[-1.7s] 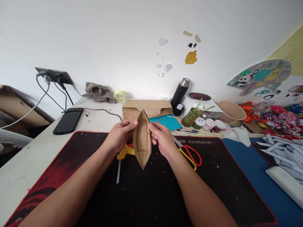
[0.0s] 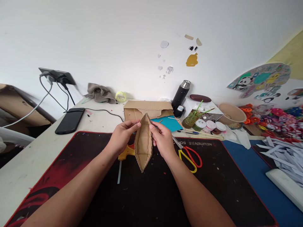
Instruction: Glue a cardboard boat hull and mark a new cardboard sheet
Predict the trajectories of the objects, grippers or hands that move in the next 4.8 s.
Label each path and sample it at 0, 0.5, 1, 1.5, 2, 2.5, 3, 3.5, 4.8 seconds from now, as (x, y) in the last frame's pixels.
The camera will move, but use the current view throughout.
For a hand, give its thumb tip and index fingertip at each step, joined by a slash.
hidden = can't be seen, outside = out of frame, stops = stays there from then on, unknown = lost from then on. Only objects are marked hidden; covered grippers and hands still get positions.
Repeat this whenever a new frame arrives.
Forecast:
cardboard boat hull: (143, 143) (142, 144) (143, 145) (143, 146) (143, 146) (143, 146) (143, 148) (143, 150) (142, 152)
left hand: (144, 124)/(143, 122) (144, 125)/(142, 122) (145, 126)/(143, 124) (146, 126)/(145, 123) (147, 126)/(145, 123) (147, 127)/(145, 124) (147, 128)/(146, 127) stops

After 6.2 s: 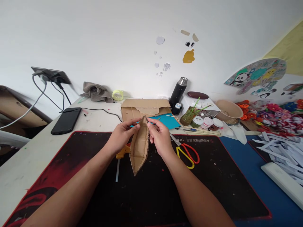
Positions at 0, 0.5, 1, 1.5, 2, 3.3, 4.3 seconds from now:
cardboard boat hull: (140, 146) (140, 141) (142, 134) (140, 130) (136, 116) (136, 118) (136, 118)
left hand: (144, 125)/(142, 119) (140, 122)/(139, 117) (135, 118)/(138, 119) (131, 117)/(135, 117) (128, 115)/(129, 108) (137, 119)/(135, 111) (139, 122)/(139, 117)
right hand: (148, 122)/(146, 120) (146, 122)/(144, 120) (144, 126)/(141, 127) (148, 121)/(144, 124) (148, 121)/(148, 120) (146, 122)/(145, 126) (147, 121)/(148, 131)

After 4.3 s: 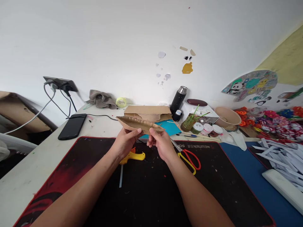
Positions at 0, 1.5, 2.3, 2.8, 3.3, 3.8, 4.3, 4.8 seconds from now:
cardboard boat hull: (140, 125) (140, 125) (140, 121) (130, 119) (136, 133) (141, 137) (144, 138) (142, 140)
left hand: (143, 128)/(142, 123) (145, 130)/(142, 122) (139, 126)/(137, 123) (129, 120)/(128, 119) (136, 127)/(137, 126) (137, 133)/(137, 135) (139, 133)/(141, 127) (138, 134)/(139, 135)
right hand: (150, 127)/(151, 137) (146, 130)/(147, 133) (144, 131)/(146, 126) (145, 134)/(137, 129) (148, 129)/(144, 126) (146, 131)/(145, 136) (146, 133)/(150, 140) (146, 137)/(152, 142)

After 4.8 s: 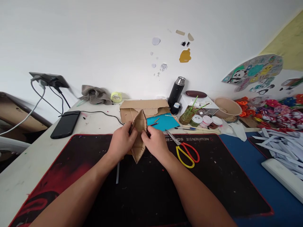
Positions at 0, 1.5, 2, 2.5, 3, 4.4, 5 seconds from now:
cardboard boat hull: (139, 136) (140, 137) (144, 133) (140, 130) (139, 130) (119, 115) (122, 113)
left hand: (134, 129)/(134, 131) (134, 130)/(137, 125) (140, 132)/(142, 121) (138, 127)/(139, 122) (139, 124)/(142, 127) (119, 114)/(121, 115) (117, 117)/(120, 108)
right hand: (143, 132)/(149, 137) (143, 128)/(148, 135) (149, 125)/(152, 131) (143, 125)/(144, 127) (142, 124)/(143, 128) (153, 135)/(153, 133) (153, 134)/(155, 135)

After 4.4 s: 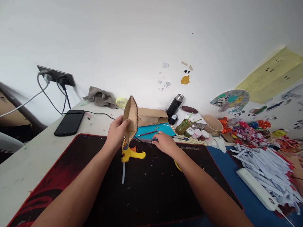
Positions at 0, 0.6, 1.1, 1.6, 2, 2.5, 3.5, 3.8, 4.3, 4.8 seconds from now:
cardboard boat hull: (131, 120) (132, 118) (134, 117) (140, 120) (143, 122) stops
clear plastic ruler: hidden (151, 142) (159, 132) (153, 136) (157, 139) stops
left hand: (131, 120)/(131, 120) (128, 121)/(130, 114) (127, 122)/(128, 112) (133, 126)/(135, 116) (135, 129)/(137, 117) stops
right hand: (153, 142)/(153, 140) (154, 140)/(156, 141) (161, 133)/(161, 135) (154, 135)/(154, 138) stops

